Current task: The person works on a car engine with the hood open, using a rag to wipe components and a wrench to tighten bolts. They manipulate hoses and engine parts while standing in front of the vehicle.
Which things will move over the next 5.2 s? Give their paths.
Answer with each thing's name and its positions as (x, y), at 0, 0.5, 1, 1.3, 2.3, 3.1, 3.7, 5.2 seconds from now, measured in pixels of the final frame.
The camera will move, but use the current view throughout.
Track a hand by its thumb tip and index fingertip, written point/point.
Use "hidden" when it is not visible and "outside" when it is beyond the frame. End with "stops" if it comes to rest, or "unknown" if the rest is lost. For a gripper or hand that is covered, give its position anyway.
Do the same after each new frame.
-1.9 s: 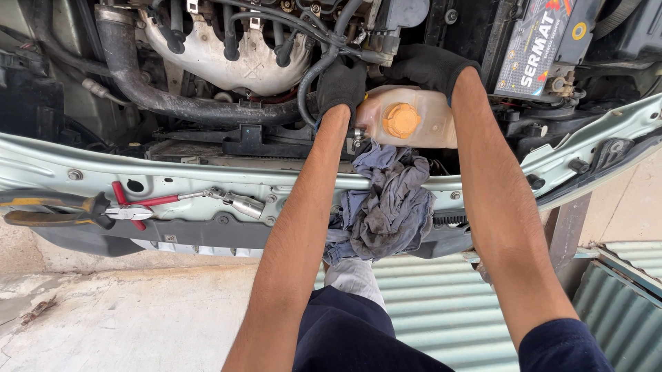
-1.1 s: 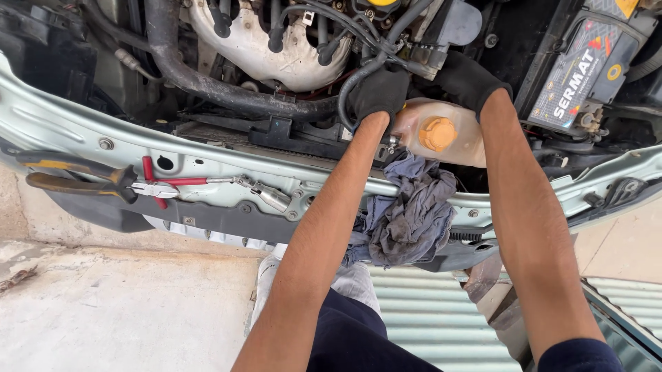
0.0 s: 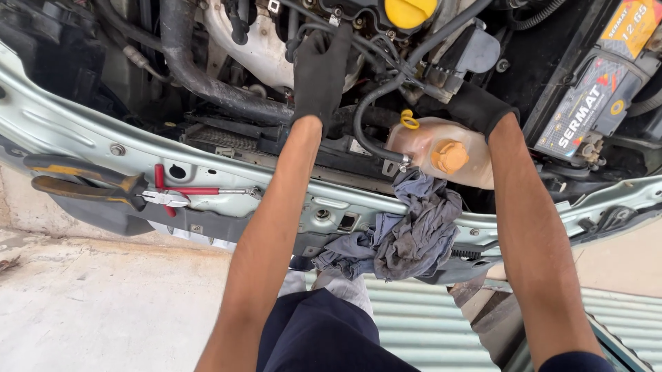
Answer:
left hand: (347, 27)/(348, 58) (339, 51)/(343, 74) (349, 57)/(350, 69) (351, 56)/(347, 65) (323, 118)/(317, 120) (326, 113)/(319, 131) (322, 110)/(318, 136) (314, 111)/(308, 135)
right hand: (426, 86)/(416, 90) (420, 86)/(408, 85) (411, 99)/(403, 98) (407, 125)/(402, 123) (423, 107)/(423, 103) (431, 101)/(436, 94) (442, 99)/(451, 91) (339, 261)/(325, 280)

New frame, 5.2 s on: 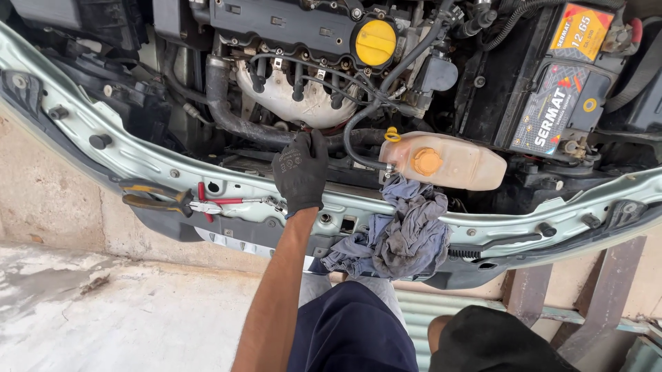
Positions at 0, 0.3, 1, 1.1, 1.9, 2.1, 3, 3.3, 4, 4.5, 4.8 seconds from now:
black spark plug wire with metal-sleeved boot: (302, 63) (302, 63) (302, 63) (302, 63) (302, 63) (302, 63) (272, 72) (281, 66) (279, 63) stops
left hand: (315, 128)/(314, 148) (317, 130)/(317, 152) (319, 138)/(319, 158) (324, 141)/(322, 147) (382, 111)/(394, 115) (383, 105)/(389, 107) (261, 71)/(255, 60) (274, 78)/(264, 83) (263, 87)/(263, 82) (264, 60)/(275, 76) (262, 61)/(260, 77)

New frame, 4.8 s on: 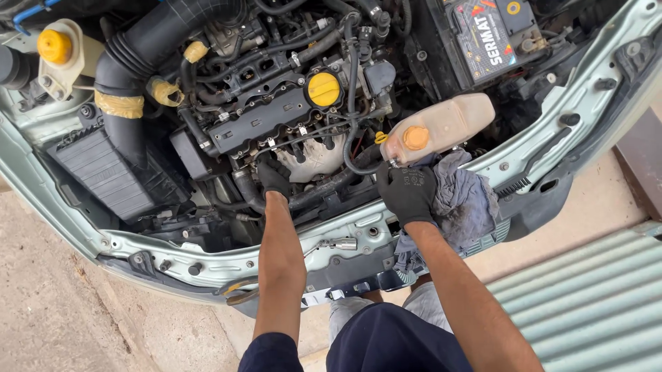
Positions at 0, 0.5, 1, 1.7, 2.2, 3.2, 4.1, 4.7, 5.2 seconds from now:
black spark plug wire with metal-sleeved boot: (273, 148) (271, 123) (257, 169) (350, 220) (371, 248) (388, 225) (351, 189) (364, 207) (340, 194)
small black stick-shaped piece: hidden hidden hidden hidden (388, 284) hidden (539, 172) (385, 223) (402, 226)
left hand: (265, 153)/(270, 165) (269, 160)/(277, 170) (274, 205)/(269, 212) (369, 294)/(356, 265) (386, 278)/(379, 252) (394, 260)/(389, 238) (346, 228)/(355, 212) (369, 244)/(363, 217) (339, 235)/(333, 211)
right hand: (380, 169)/(387, 180) (373, 166)/(383, 186) (380, 168)/(383, 189) (368, 227)/(369, 217) (361, 291)/(352, 277) (412, 238)/(405, 216) (539, 181)/(548, 172) (402, 229)/(402, 216) (412, 231)/(411, 218)

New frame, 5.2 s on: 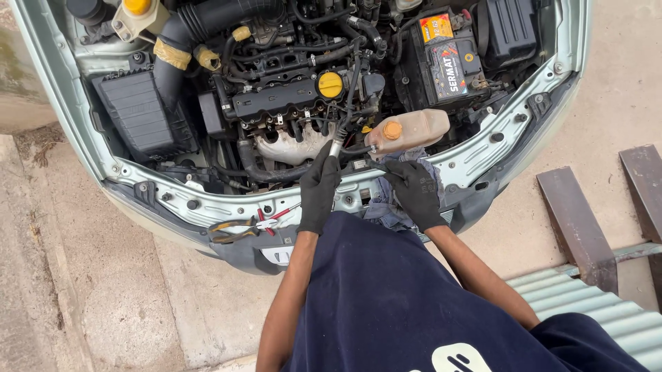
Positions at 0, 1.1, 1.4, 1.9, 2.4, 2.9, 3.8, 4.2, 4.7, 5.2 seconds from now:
black spark plug wire with metal-sleeved boot: (335, 147) (348, 172) (336, 145) (346, 163) (349, 166) (349, 169) (327, 148) (335, 150) (337, 154) (328, 153)
small black stick-shaped piece: (379, 167) (373, 170) (385, 172) (359, 171) (364, 161) (368, 167) (374, 139) (357, 134) (358, 141) (347, 147)
left hand: (334, 159)/(332, 144) (352, 180)/(348, 168) (338, 159)/(332, 145) (354, 174)/(349, 157) (355, 174)/(350, 154) (356, 175)/(351, 163) (326, 163)/(325, 151) (331, 165)/(331, 151) (332, 166)/(336, 155) (326, 166)/(332, 157)
right hand: (385, 171)/(386, 163) (379, 170)/(380, 166) (392, 186)/(394, 177) (366, 177)/(366, 167) (369, 174)/(372, 163) (375, 173)/(377, 162) (387, 147)/(387, 137) (370, 143)/(368, 134) (371, 140)/(367, 132) (356, 147)/(353, 142)

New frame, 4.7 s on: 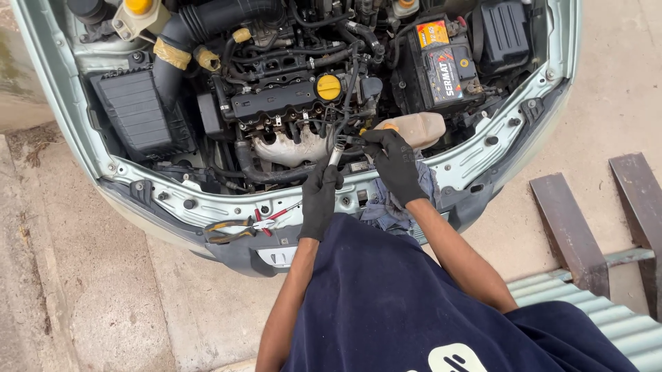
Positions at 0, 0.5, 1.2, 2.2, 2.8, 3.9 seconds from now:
black spark plug wire with metal-sleeved boot: (335, 154) (326, 153) (338, 177) (366, 194) (380, 187) (380, 187)
small black stick-shaped piece: (356, 141) (345, 146) (384, 147) (434, 226) (440, 205) (450, 217)
left hand: (330, 166)/(334, 155) (324, 166)/(330, 157) (357, 193)/(360, 178) (400, 216)/(396, 209) (409, 203)/(401, 202) (411, 202)/(405, 203)
right hand: (369, 140)/(365, 132) (354, 147)/(351, 141) (391, 157)/(393, 147) (437, 243)/(440, 233) (442, 221)/(441, 203) (451, 229)/(445, 216)

